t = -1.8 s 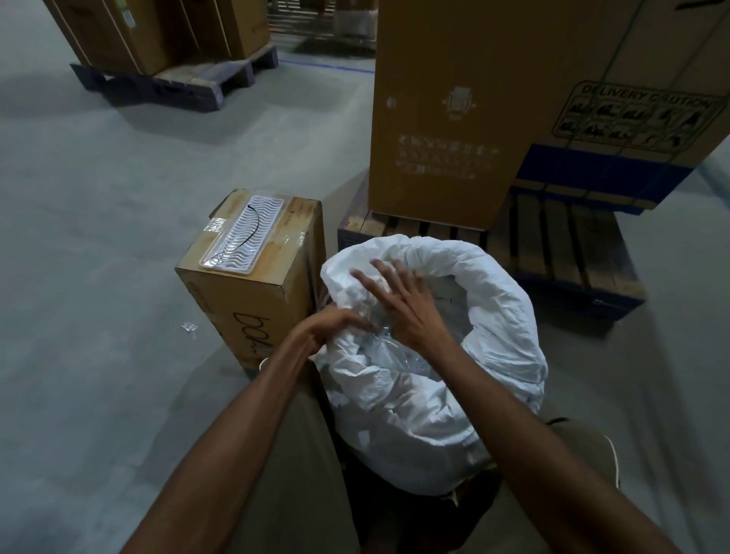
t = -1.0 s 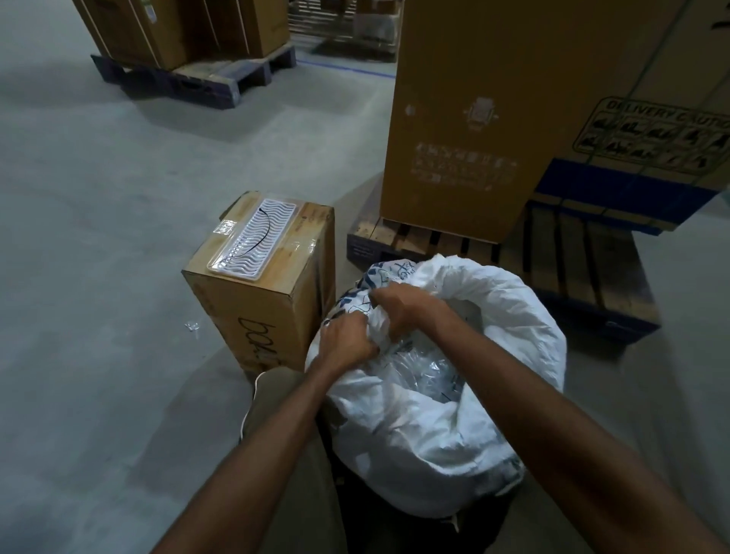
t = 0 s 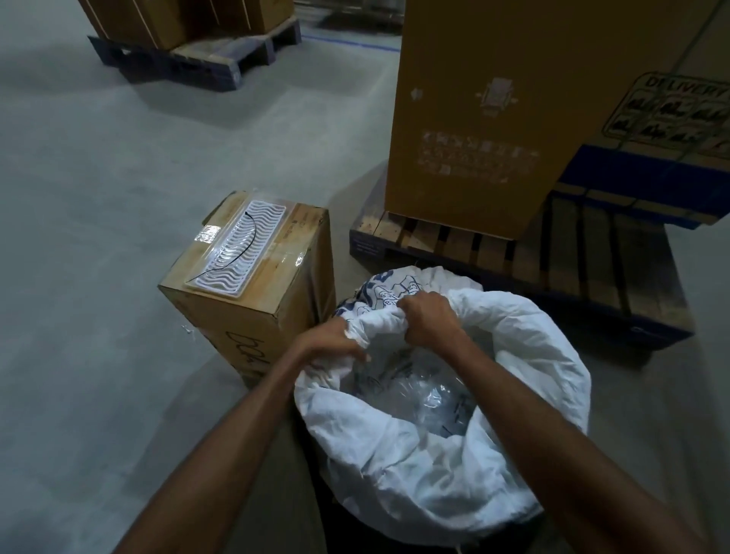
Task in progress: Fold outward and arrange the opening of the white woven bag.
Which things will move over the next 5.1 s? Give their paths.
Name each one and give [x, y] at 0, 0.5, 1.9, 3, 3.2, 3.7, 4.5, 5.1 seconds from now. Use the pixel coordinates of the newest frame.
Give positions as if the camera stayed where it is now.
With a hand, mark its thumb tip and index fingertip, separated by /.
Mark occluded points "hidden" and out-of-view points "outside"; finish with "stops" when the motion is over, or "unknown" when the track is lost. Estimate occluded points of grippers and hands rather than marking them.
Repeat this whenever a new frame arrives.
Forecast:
white woven bag: [443, 402] [449, 406] [440, 418] [430, 413] [437, 412] [430, 416] [434, 411] [435, 401]
left hand: [367, 361]/[351, 329] [385, 345]/[386, 330] [435, 343]/[434, 311] [469, 338]/[469, 322] [479, 348]/[498, 326] [489, 362]/[491, 340] [506, 380]/[542, 356] [510, 389]/[541, 372]
right hand: [415, 326]/[409, 313] [426, 336]/[411, 294] [486, 363]/[489, 344] [489, 373]/[513, 338] [498, 373]/[512, 362] [508, 391]/[528, 370] [525, 383]/[538, 383] [520, 398]/[515, 385]

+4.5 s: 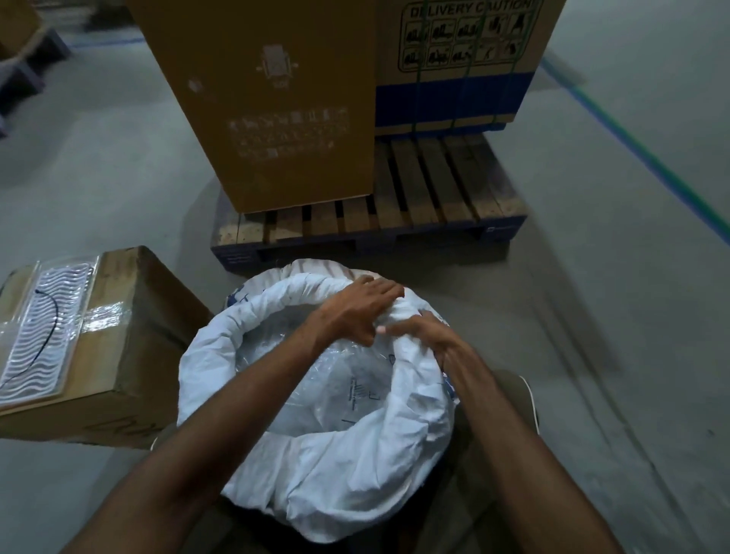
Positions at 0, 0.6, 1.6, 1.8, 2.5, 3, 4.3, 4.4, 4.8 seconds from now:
white woven bag: [319, 396] [318, 387] [319, 388] [322, 384] [321, 414] [325, 428] [322, 432] [323, 430] [323, 414]
left hand: [375, 334]/[396, 299] [382, 340]/[401, 312] [397, 329]/[400, 318] [397, 319]/[396, 285] [383, 446]/[386, 412] [353, 484]/[344, 436] [240, 478]/[253, 473] [240, 473]/[256, 463] [242, 436]/[232, 444]
right hand: [382, 332]/[396, 325] [382, 348]/[381, 336] [388, 363]/[413, 369] [398, 355]/[392, 353] [395, 388]/[403, 391] [419, 403]/[397, 405] [314, 513]/[335, 446] [304, 525]/[311, 439] [318, 507]/[306, 497]

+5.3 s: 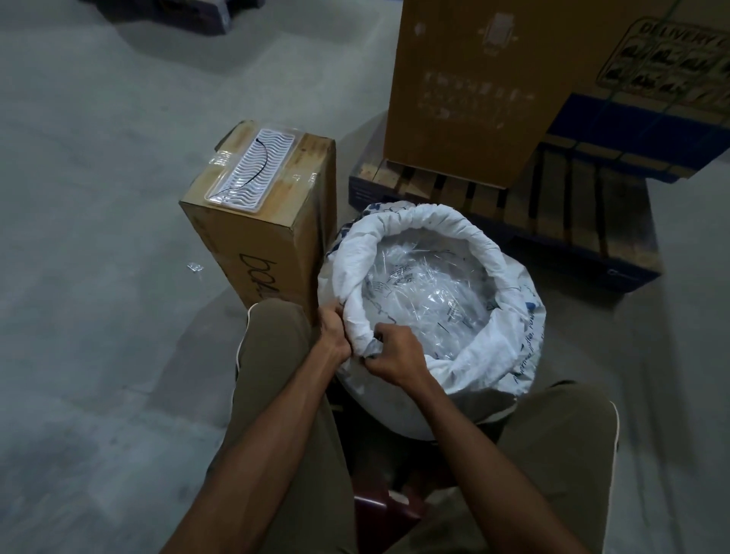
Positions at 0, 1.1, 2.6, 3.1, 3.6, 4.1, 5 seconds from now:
white woven bag: [431, 318] [430, 303] [442, 312] [441, 311] [440, 316] [441, 317] [434, 320]
right hand: [368, 356]/[382, 350] [361, 270]/[346, 252] [393, 265]/[387, 226] [397, 255]/[390, 239] [408, 248]/[407, 237] [425, 249]/[434, 226] [450, 249]/[455, 241]

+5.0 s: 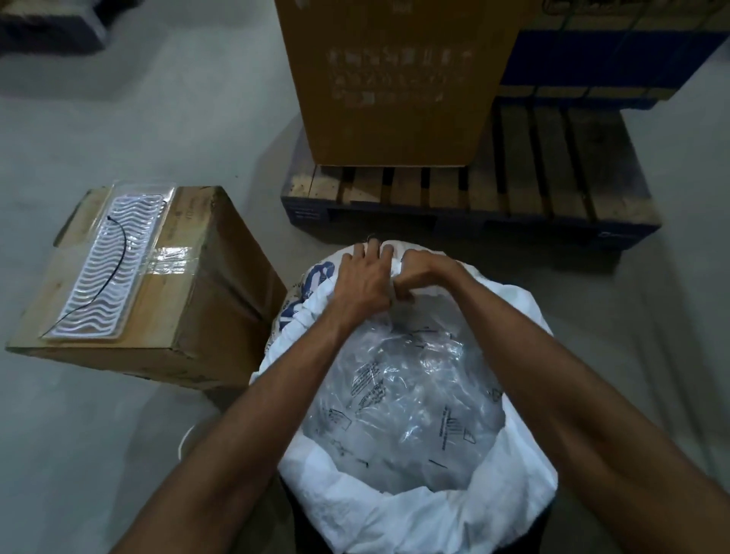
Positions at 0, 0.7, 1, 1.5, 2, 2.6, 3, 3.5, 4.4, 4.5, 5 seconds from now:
white woven bag: [405, 400] [406, 403] [406, 402] [402, 401] [403, 391] [399, 393] [416, 391] [401, 405] [404, 431] [402, 432] [407, 452]
left hand: [405, 298]/[387, 249] [443, 317]/[448, 273] [457, 309]/[450, 278] [455, 326]/[470, 301] [479, 311]/[484, 283] [500, 335]/[495, 320] [546, 406]/[523, 397] [497, 480]/[508, 470] [459, 522]/[472, 517] [464, 540]/[470, 519] [396, 546]/[418, 532]
right hand: [404, 298]/[409, 281] [447, 283]/[451, 304] [475, 307]/[490, 298] [497, 303]/[487, 323] [520, 324]/[519, 339] [532, 363]/[537, 378] [547, 369]/[519, 370] [529, 402]/[518, 419] [503, 453]/[489, 460] [508, 455]/[491, 459] [474, 497]/[536, 475]

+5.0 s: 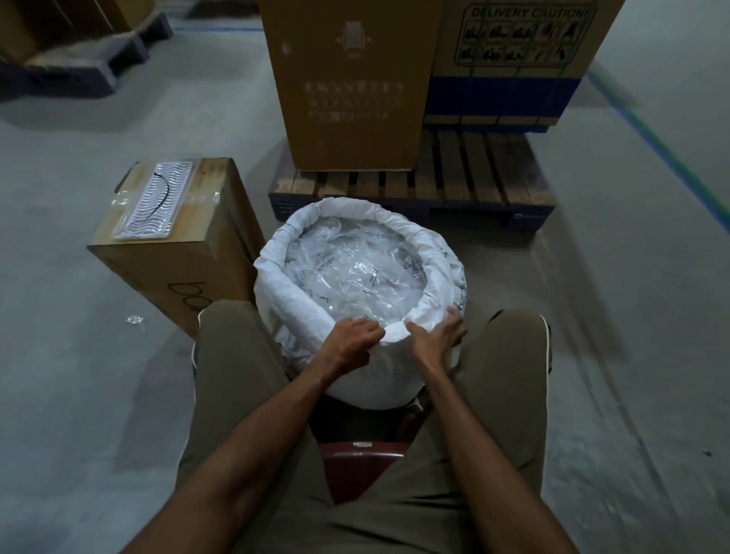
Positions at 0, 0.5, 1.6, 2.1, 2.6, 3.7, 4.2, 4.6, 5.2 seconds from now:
white woven bag: [360, 299] [359, 302] [358, 293] [355, 292] [352, 287] [345, 283] stops
left hand: [355, 360]/[369, 347] [327, 320]/[287, 327] [306, 311]/[303, 316] [274, 282]/[275, 294] [274, 268]/[260, 295] [267, 273]/[260, 274] [279, 261]/[253, 269] unknown
right hand: [403, 323]/[443, 311] [360, 365]/[362, 332] [364, 351]/[351, 338] [333, 348]/[330, 331] [292, 335]/[311, 323] [291, 322]/[289, 315] [284, 328]/[291, 313] unknown

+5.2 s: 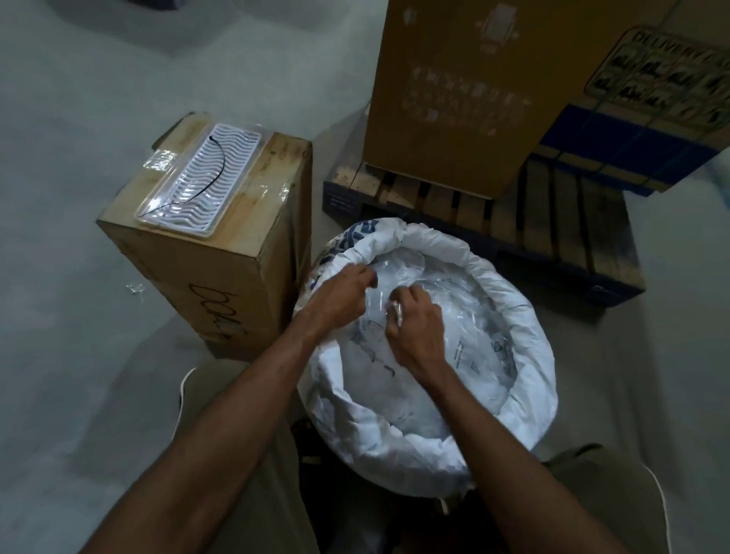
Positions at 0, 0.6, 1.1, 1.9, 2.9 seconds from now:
white woven bag: [428, 356] [426, 351] [432, 340] [430, 336] [432, 359]
left hand: [357, 292]/[370, 283] [366, 249]/[362, 248] [411, 242]/[406, 228] [411, 253]/[433, 240] [383, 275]/[397, 249]
right hand: [392, 304]/[394, 302] [480, 293]/[484, 269] [491, 270]/[490, 262] [486, 279]/[476, 254] [504, 329]/[504, 295]

